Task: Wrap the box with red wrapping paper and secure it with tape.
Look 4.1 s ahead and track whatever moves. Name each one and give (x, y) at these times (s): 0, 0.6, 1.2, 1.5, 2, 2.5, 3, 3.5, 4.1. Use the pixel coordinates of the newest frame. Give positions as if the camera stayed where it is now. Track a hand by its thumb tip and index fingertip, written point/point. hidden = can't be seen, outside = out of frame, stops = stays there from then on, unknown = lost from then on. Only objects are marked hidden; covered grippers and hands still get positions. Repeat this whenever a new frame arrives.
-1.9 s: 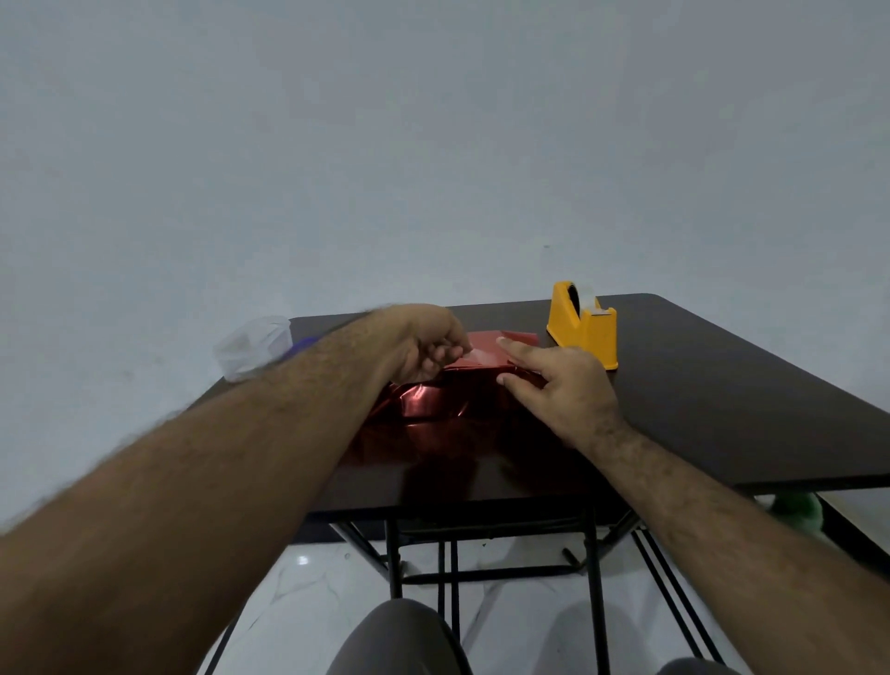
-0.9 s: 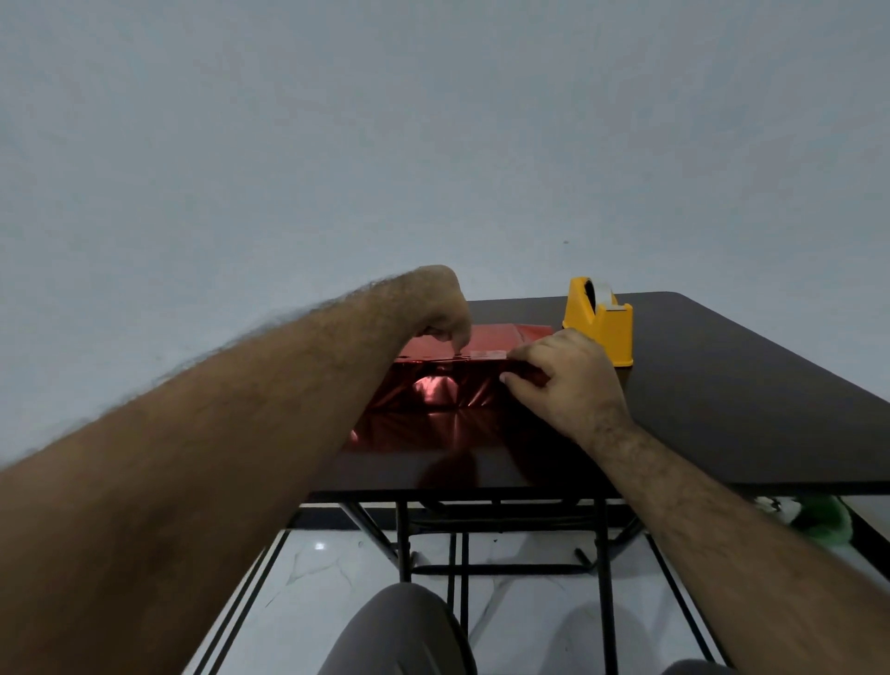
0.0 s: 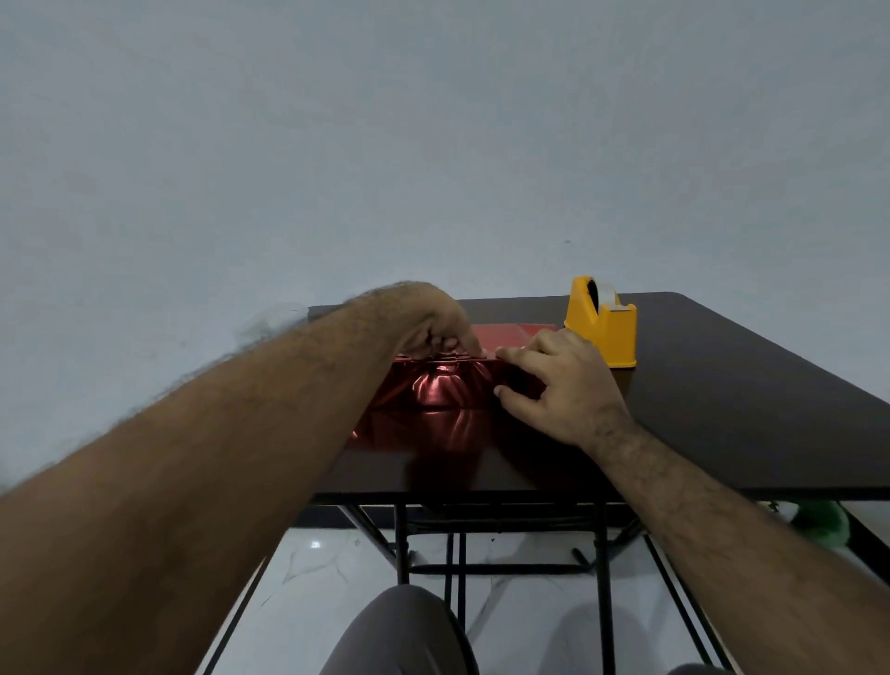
box wrapped in red foil paper: (453, 372) (465, 373) (458, 368) (407, 363) stops
strip of clear tape: hidden hidden hidden hidden hidden (620, 307) (616, 310) (599, 304) (448, 300)
left hand: (474, 358)/(452, 344) (509, 354)/(481, 347) (471, 347)/(453, 332) (540, 310)/(522, 316) (608, 326)/(588, 312) (603, 323)/(586, 318) (593, 317)/(587, 310) (555, 284)/(562, 291) (433, 295)/(437, 296)
right hand: (500, 387)/(506, 351) (499, 383)/(527, 347) (507, 379)/(531, 349) (606, 295)/(605, 312) (619, 300)/(630, 306) (629, 314)/(633, 310) (616, 313)/(635, 328) (598, 303)/(606, 312) (452, 303)/(457, 304)

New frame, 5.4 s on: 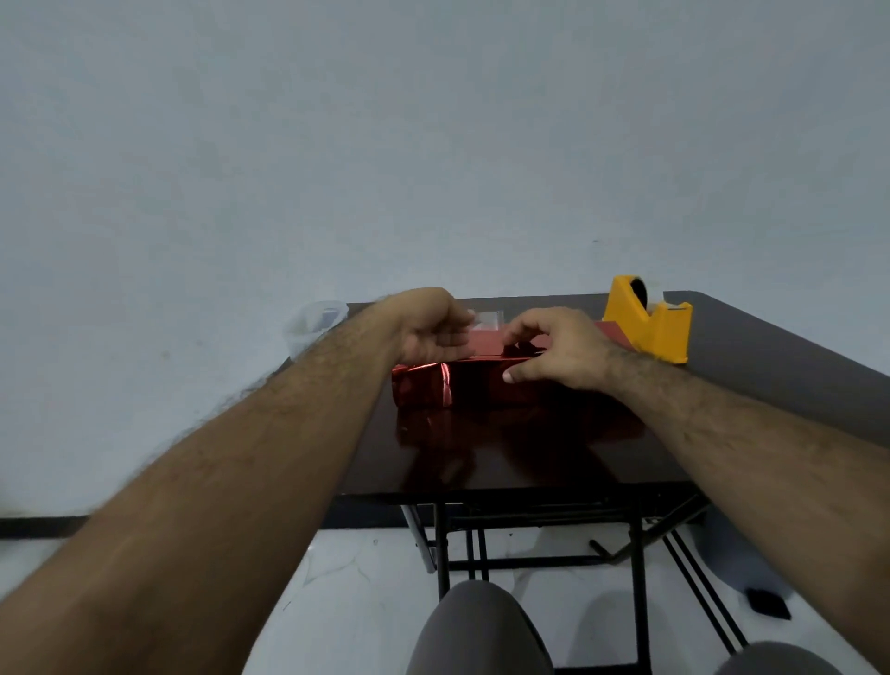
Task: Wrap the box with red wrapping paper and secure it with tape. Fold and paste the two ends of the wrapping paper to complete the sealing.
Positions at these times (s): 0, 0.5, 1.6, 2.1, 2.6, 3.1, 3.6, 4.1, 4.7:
box wrapped in red foil paper: (498, 366) (499, 365) (495, 367) (497, 367) (496, 365) (508, 367) (499, 368) (498, 304) (512, 306)
strip of clear tape: (485, 322) (472, 342) (461, 355) (461, 355) hidden hidden hidden hidden hidden
left hand: (466, 325)/(473, 324) (454, 339)/(459, 341) (459, 326)/(440, 324) (456, 350)/(430, 337) (454, 323)/(436, 314) (500, 383)/(493, 311) (466, 403)/(472, 300) (507, 175)/(478, 223) (491, 250)/(465, 235)
right hand: (507, 378)/(506, 345) (509, 378)/(486, 322) (505, 383)/(474, 345) (501, 386)/(476, 347) (500, 381)/(495, 331) (519, 388)/(512, 341) (505, 379)/(510, 350) (520, 329)/(529, 268) (534, 259)/(543, 240)

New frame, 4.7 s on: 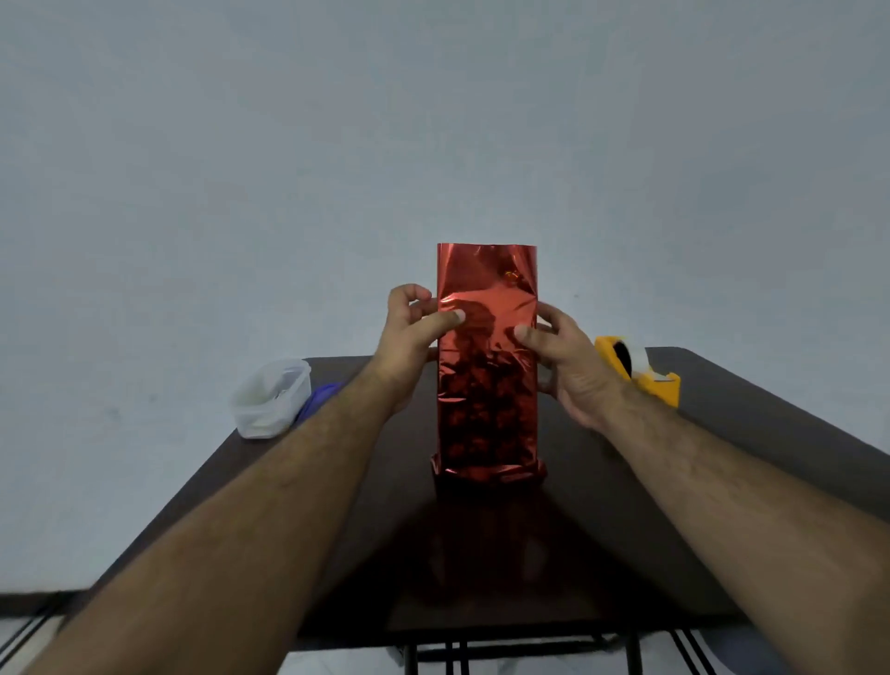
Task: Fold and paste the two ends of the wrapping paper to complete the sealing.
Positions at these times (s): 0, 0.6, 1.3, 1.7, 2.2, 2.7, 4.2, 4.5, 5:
box wrapped in red foil paper: (487, 373) (498, 371) (494, 376) (498, 372) (499, 372) (504, 373) (508, 389) stops
strip of clear tape: hidden hidden hidden hidden hidden hidden hidden (658, 355) (668, 378)
left hand: (459, 319)/(431, 300) (454, 280)/(441, 281) (463, 296)/(468, 299) (476, 288)/(460, 283) (513, 319)/(505, 289) (509, 317)/(504, 268) (516, 320)/(508, 293) stops
right hand: (506, 331)/(518, 306) (542, 260)/(515, 278) (530, 288)/(518, 298) (519, 300)/(504, 290) (510, 309)/(502, 287) (507, 319)/(508, 285) (658, 376)/(672, 380) (657, 365)/(665, 366) (674, 387)/(681, 384)

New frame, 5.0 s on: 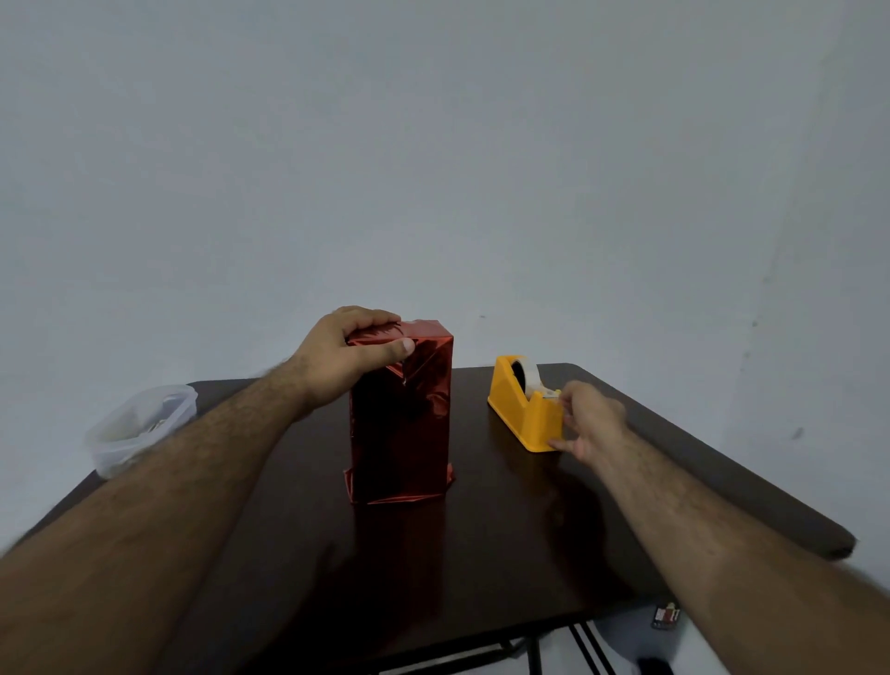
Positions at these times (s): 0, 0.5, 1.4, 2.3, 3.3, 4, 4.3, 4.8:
strip of clear tape: (553, 394) (553, 404) (445, 300) (375, 323) (396, 326) stops
right hand: (557, 402)/(564, 399) (546, 403)/(567, 416) (459, 298)/(455, 302) (392, 328)/(399, 329) (426, 325)/(462, 318) (400, 316)/(436, 307) (378, 329)/(390, 336) (396, 302)/(420, 283)

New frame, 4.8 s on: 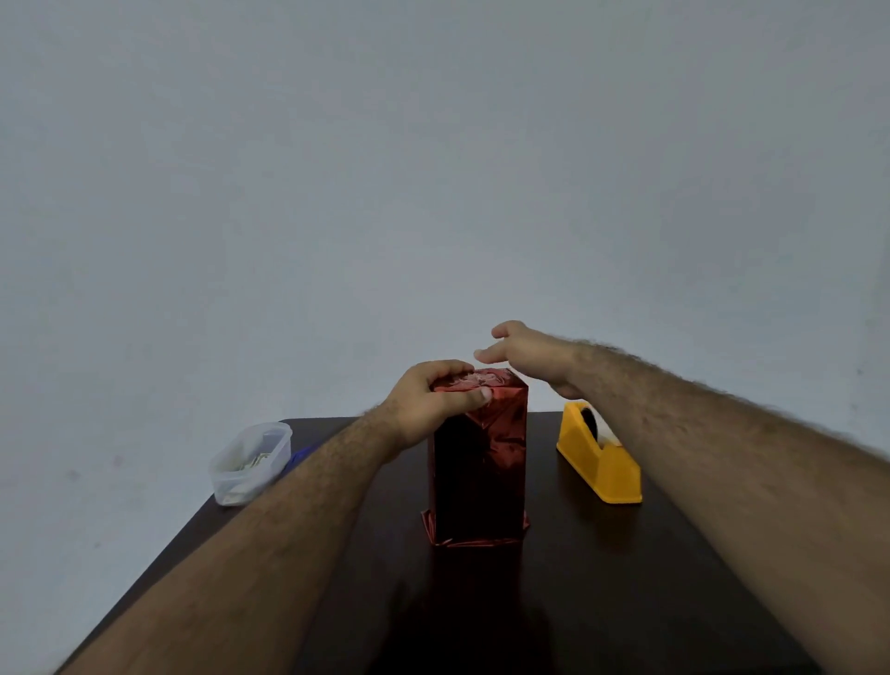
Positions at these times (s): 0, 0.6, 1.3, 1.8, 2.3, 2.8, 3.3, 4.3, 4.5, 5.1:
left hand: (488, 392)/(480, 370) (459, 407)/(444, 363) (438, 378)/(438, 362) (489, 432)/(425, 347) (481, 420)/(440, 345) (454, 360)/(451, 362) (472, 366)/(460, 346) (464, 372)/(463, 381) (457, 374)/(458, 389) (447, 376)/(454, 375)
right hand: (476, 353)/(495, 334) (486, 408)/(483, 369) (490, 372)/(498, 378) (478, 325)/(490, 342) (468, 345)/(472, 355) (485, 321)/(485, 334) (484, 345)/(487, 339) (483, 352)/(490, 360) (479, 351)/(492, 363) (483, 355)/(480, 353)

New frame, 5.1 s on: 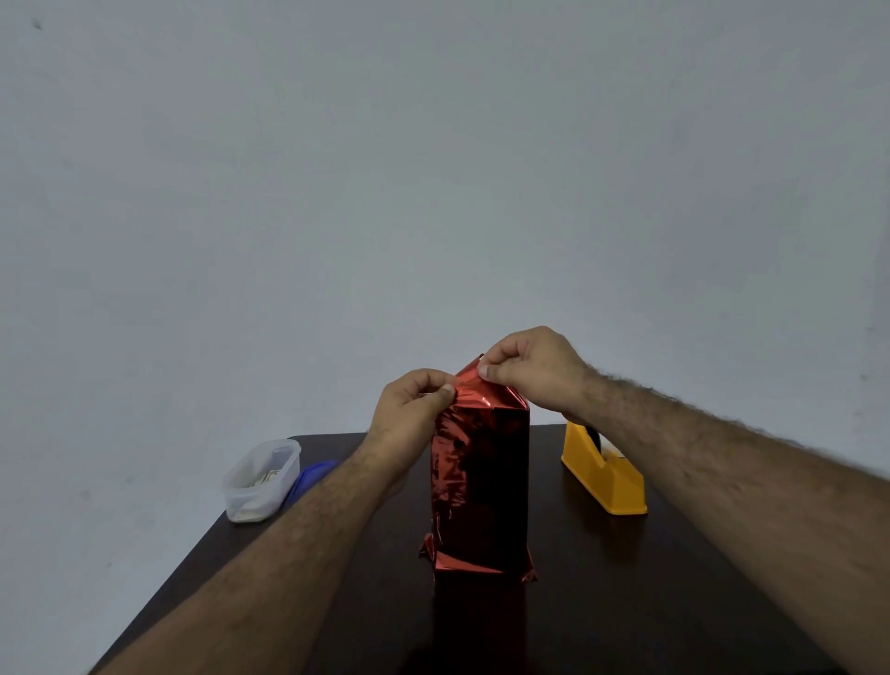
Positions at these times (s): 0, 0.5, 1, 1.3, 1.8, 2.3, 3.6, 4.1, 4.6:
strip of clear tape: hidden hidden hidden hidden hidden hidden (628, 450) (631, 467) (632, 481)
left hand: (450, 392)/(457, 390) (443, 395)/(448, 365) (485, 388)/(502, 384) (488, 388)/(508, 387) (503, 378)/(497, 408) (501, 381)/(508, 393) (500, 382)/(508, 390) (501, 384)/(507, 392) (500, 385)/(507, 397)
right hand: (484, 370)/(481, 369) (488, 395)/(489, 390) (496, 397)/(509, 383) (500, 396)/(512, 375) (578, 388)/(572, 396) (631, 449)/(651, 453) (642, 453)/(641, 458) (631, 473)/(645, 483) (631, 487)/(641, 491)

